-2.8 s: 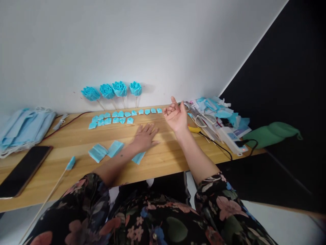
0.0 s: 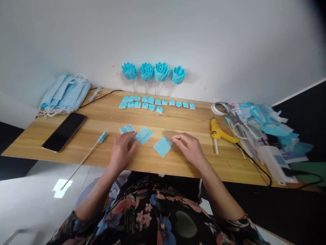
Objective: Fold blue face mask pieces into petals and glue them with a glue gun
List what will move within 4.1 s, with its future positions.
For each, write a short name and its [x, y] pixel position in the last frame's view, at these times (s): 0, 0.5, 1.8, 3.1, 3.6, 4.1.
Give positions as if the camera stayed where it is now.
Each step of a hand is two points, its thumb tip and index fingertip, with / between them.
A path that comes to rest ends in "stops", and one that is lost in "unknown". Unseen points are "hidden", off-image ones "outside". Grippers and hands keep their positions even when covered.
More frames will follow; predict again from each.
left hand: [135, 141]/[137, 135] [176, 141]/[176, 137] [178, 144]/[176, 146] unknown
right hand: [175, 139]/[173, 141] [183, 134]/[181, 147] [186, 143]/[187, 161] [228, 119]/[231, 122] [229, 116]/[234, 116] [190, 116]/[187, 116]

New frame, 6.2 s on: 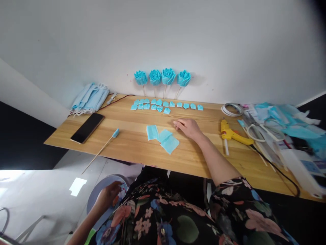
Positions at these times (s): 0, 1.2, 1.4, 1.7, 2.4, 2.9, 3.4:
left hand: [121, 186]/[124, 182] [115, 117]/[114, 118] [121, 123]/[119, 123] [122, 122]/[119, 122] [107, 120]/[111, 121] [118, 123]/[119, 123] [120, 123]/[120, 124]

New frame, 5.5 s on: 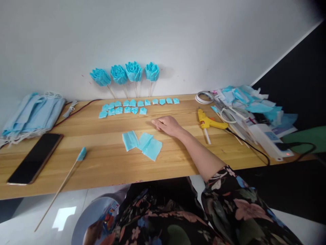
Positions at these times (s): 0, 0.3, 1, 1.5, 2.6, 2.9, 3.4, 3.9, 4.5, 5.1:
pleated blue mask square: [130, 140] [130, 140] hidden hidden [132, 128] [132, 129] [135, 131] [136, 132] [145, 129] [145, 129]
blue mask square with white back: [145, 142] [145, 142] hidden hidden [145, 124] [147, 122] [152, 122] [154, 123] [159, 110] [151, 112]
right hand: [152, 121]/[159, 131] [151, 122]/[153, 126] [149, 131]/[155, 140] [166, 110]/[152, 130] [152, 121]/[153, 122] [154, 119]/[155, 115] [157, 119]/[152, 112] [160, 117]/[153, 112] [166, 108]/[161, 101] [160, 111]/[154, 106]

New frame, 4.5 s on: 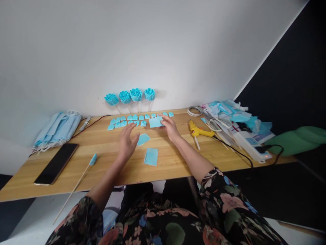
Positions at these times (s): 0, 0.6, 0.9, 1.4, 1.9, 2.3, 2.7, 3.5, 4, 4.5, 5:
blue mask square with white back: [156, 122] [150, 124] [148, 123] [154, 120] [146, 124] [150, 127] [143, 124] [145, 123] [146, 125] [146, 126] [149, 124]
left hand: [139, 133]/[138, 125] [145, 124]/[143, 128] [143, 122]/[142, 125] [141, 122]/[145, 122] [146, 125]/[145, 121] [150, 128]/[150, 123] [145, 124]/[145, 123] [147, 124]/[148, 124] [149, 128]/[147, 124] [148, 129]/[146, 123] [147, 126]/[144, 118]
right hand: [161, 121]/[158, 115] [156, 123]/[152, 119] [153, 125]/[151, 120] [157, 123]/[155, 120] [159, 120]/[156, 114] [155, 124]/[155, 126] [156, 123]/[154, 115] [152, 127]/[151, 127] [153, 127]/[152, 128] [151, 129]/[152, 117] [152, 127]/[151, 122]

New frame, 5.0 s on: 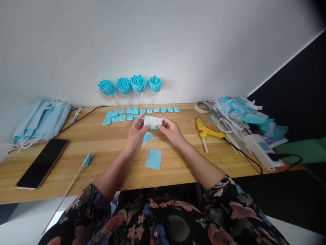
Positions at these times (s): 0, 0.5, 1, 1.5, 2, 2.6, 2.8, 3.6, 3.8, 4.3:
blue mask square with white back: [153, 122] [152, 121] [153, 121] [149, 120] [151, 121] [154, 121] [155, 120] [156, 123] [157, 130] [155, 132]
left hand: [151, 125]/[147, 114] [151, 124]/[151, 129] [149, 121]/[151, 126] [148, 123]/[146, 126] [152, 125]/[151, 131] [154, 126]/[153, 133] [155, 127]/[153, 133] [153, 125]/[152, 131] [156, 129]/[155, 132] [154, 125]/[152, 134]
right hand: [156, 126]/[154, 118] [157, 124]/[155, 122] [156, 127]/[153, 122] [162, 126]/[155, 114] [156, 128]/[154, 129] [158, 125]/[158, 120] [159, 124]/[158, 114] [157, 126]/[155, 121] [159, 124]/[157, 121] [159, 129]/[155, 128]

